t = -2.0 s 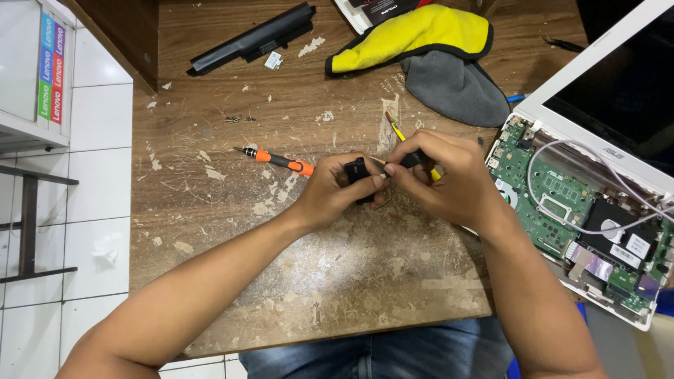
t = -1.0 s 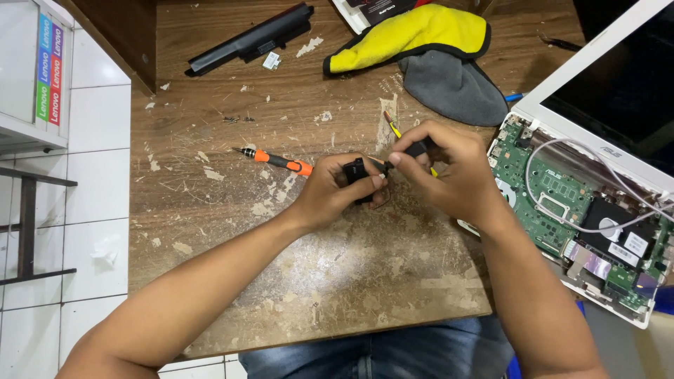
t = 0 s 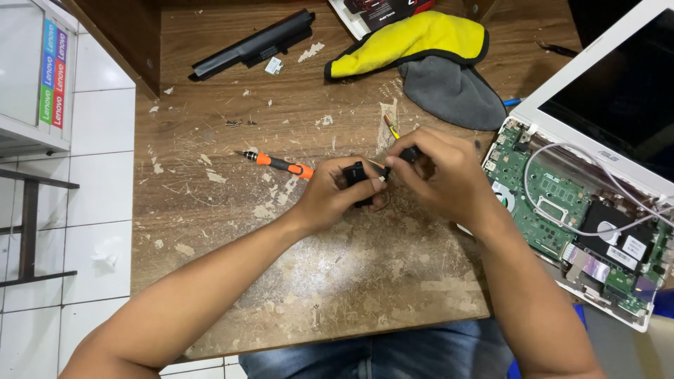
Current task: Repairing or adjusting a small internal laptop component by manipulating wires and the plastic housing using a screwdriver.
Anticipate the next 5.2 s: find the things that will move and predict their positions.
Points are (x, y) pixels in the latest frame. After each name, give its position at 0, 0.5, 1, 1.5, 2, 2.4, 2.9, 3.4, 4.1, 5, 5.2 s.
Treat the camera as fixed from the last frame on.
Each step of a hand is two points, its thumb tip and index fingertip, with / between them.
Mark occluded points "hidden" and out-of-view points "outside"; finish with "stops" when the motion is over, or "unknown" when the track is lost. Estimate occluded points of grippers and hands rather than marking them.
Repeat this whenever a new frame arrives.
black laptop speaker module with wires: (357, 182) (358, 183) (360, 178) (358, 175) (357, 176) (359, 177) (359, 176) (358, 174) (357, 173) (368, 169) (376, 171)
left hand: (382, 182)/(383, 187) (382, 182)/(382, 186) (383, 173)/(383, 178) (380, 173)/(379, 180) (381, 173)/(379, 181) (381, 175)/(380, 182) (382, 175)/(380, 182) (380, 173)/(377, 180) (378, 171)/(376, 179) (379, 170)/(389, 153) (388, 182)/(388, 160)
right hand: (389, 158)/(390, 156) (384, 166)/(386, 161) (388, 161)/(385, 154) (396, 156)/(394, 146) (389, 160)/(387, 152) (392, 163)/(391, 154) (389, 161)/(388, 150) (394, 160)/(392, 149) (394, 162)/(393, 152) (396, 146)/(393, 143) (397, 142)/(394, 139)

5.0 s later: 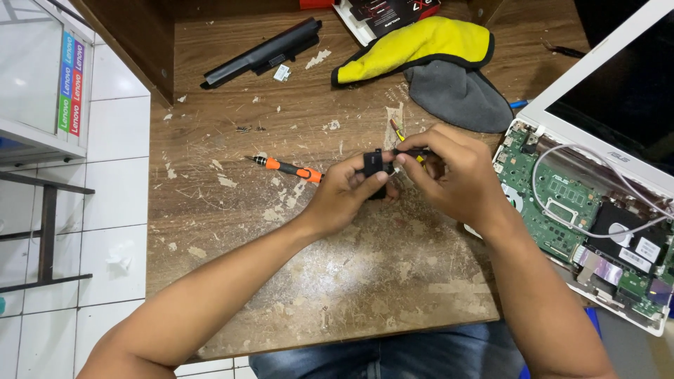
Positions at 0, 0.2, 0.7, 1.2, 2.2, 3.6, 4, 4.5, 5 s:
black laptop speaker module with wires: (375, 173) (384, 175) (387, 176) (386, 176) (388, 182) (394, 189) (394, 185) (371, 175) (364, 178)
slim black handheld tool: (415, 153) (418, 149) (425, 153) (425, 153) (420, 153) (426, 150) (430, 147) stops
left hand: (387, 174)/(396, 157) (395, 185)/(395, 163) (390, 174)/(391, 165) (392, 187)/(386, 163) (390, 195)/(385, 170) (396, 203)/(391, 177) (395, 197)/(393, 171) (366, 172)/(387, 143) (362, 170)/(377, 162)
right hand: (403, 150)/(400, 146) (404, 146)/(401, 143) (407, 148)/(403, 147) (409, 147)/(403, 148) (405, 151)/(399, 151) (410, 150)/(407, 150) (411, 144)/(407, 145) (416, 138)/(409, 137) (411, 141)/(406, 142)

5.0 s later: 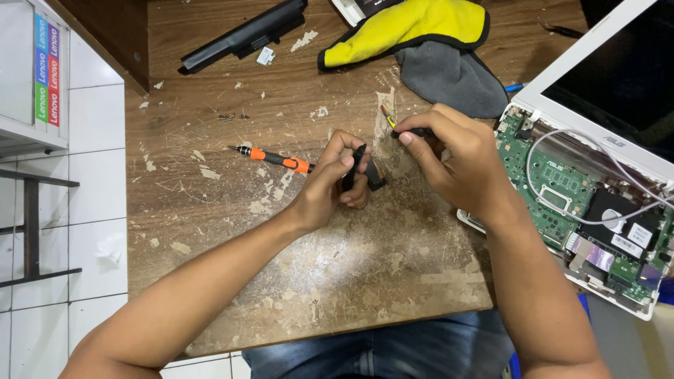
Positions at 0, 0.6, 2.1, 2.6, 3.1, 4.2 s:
black laptop speaker module with wires: (354, 167) (362, 175) (362, 177) (362, 179) (358, 175) (374, 169)
slim black handheld tool: (418, 133) (407, 146) (395, 153) (397, 147) (398, 146) (398, 152)
left hand: (351, 160)/(367, 151) (374, 167)/(384, 186) (384, 175)/(370, 209) (383, 173)/(369, 208) (361, 152)/(371, 188) (368, 158)/(391, 144)
right hand: (401, 128)/(396, 129) (389, 143)/(382, 144) (378, 155)/(372, 155) (385, 146)/(380, 146) (382, 146)/(373, 147) (380, 151)/(371, 148)

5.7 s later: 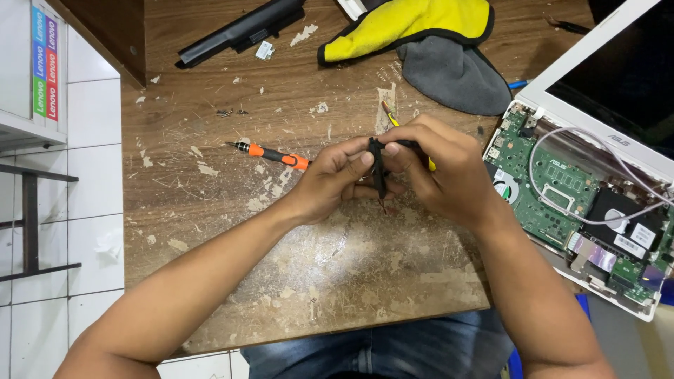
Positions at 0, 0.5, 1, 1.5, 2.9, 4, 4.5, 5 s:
slim black handheld tool: (409, 146) (404, 149) (404, 151) (406, 149) (413, 133) (414, 147) (418, 145) (419, 139)
left hand: (370, 157)/(394, 145) (373, 158)/(394, 143) (373, 157)/(393, 140) (374, 159)/(393, 138) (374, 161)/(395, 139) (376, 162)/(386, 151) (376, 163)/(386, 153) (372, 159)/(381, 150)
right hand: (386, 142)/(378, 142) (382, 146)/(373, 143) (381, 150)/(375, 151) (382, 148)/(378, 152) (394, 129)/(382, 127) (391, 142)/(385, 145) (393, 144)/(390, 150) (395, 138)/(387, 142)

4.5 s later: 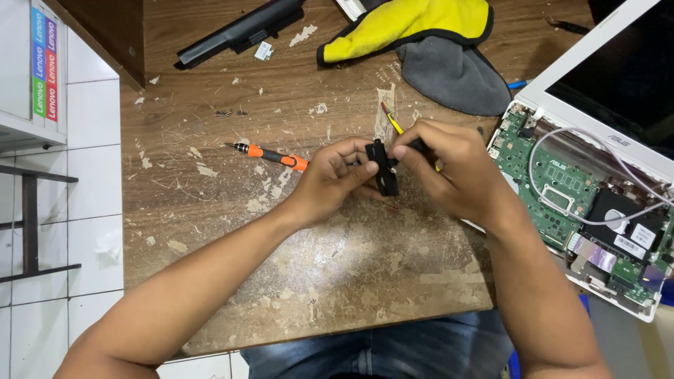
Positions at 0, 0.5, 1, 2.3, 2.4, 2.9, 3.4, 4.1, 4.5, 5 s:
black laptop speaker module with wires: (382, 168) (380, 163) (372, 151) (373, 157) (374, 157) (373, 161) (373, 162) (372, 162) stops
slim black handheld tool: (418, 146) (420, 140) (414, 144) (414, 143) (412, 145) (411, 144) (411, 149) (421, 132) (412, 137) (417, 134)
left hand: (377, 164)/(387, 154) (373, 160)/(381, 151) (362, 148)/(369, 141) (372, 160)/(375, 141) (372, 161)/(375, 140) (375, 166)/(375, 152) (374, 166)/(371, 158) (377, 166)/(371, 156) (373, 165)/(365, 157) (373, 167)/(364, 159)
right hand: (394, 145)/(390, 150) (395, 138)/(387, 143) (390, 143)/(385, 147) (394, 145)/(387, 152) (394, 147)/(388, 155) (393, 148)/(389, 155) (395, 155)/(386, 166) (399, 129)/(392, 131) (395, 137)/(388, 139) (395, 134)/(390, 134)

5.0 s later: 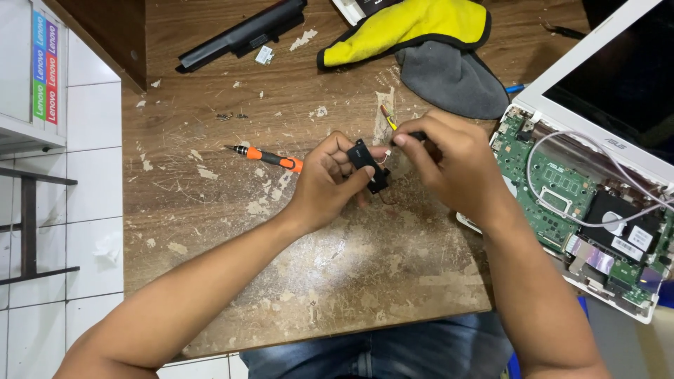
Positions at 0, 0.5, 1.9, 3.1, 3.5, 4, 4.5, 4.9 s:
black laptop speaker module with wires: (366, 166) (367, 168) (365, 167) (366, 168) (371, 169) (376, 160) (360, 149) (362, 158)
slim black handheld tool: (416, 137) (421, 134) (412, 151) (413, 144) (407, 153) stops
left hand: (372, 170)/(363, 162) (372, 171)/(364, 164) (371, 169)/(362, 160) (382, 171)/(369, 162) (372, 173)/(377, 166) (370, 169)/(387, 157) (374, 169)/(361, 171) (383, 174)/(369, 147)
right hand: (395, 137)/(389, 137) (403, 131)/(396, 132) (392, 147)/(389, 148) (396, 144)/(390, 143) (392, 151)/(381, 147) (396, 154)/(382, 152) (389, 160)/(380, 154) (391, 159)/(379, 153)

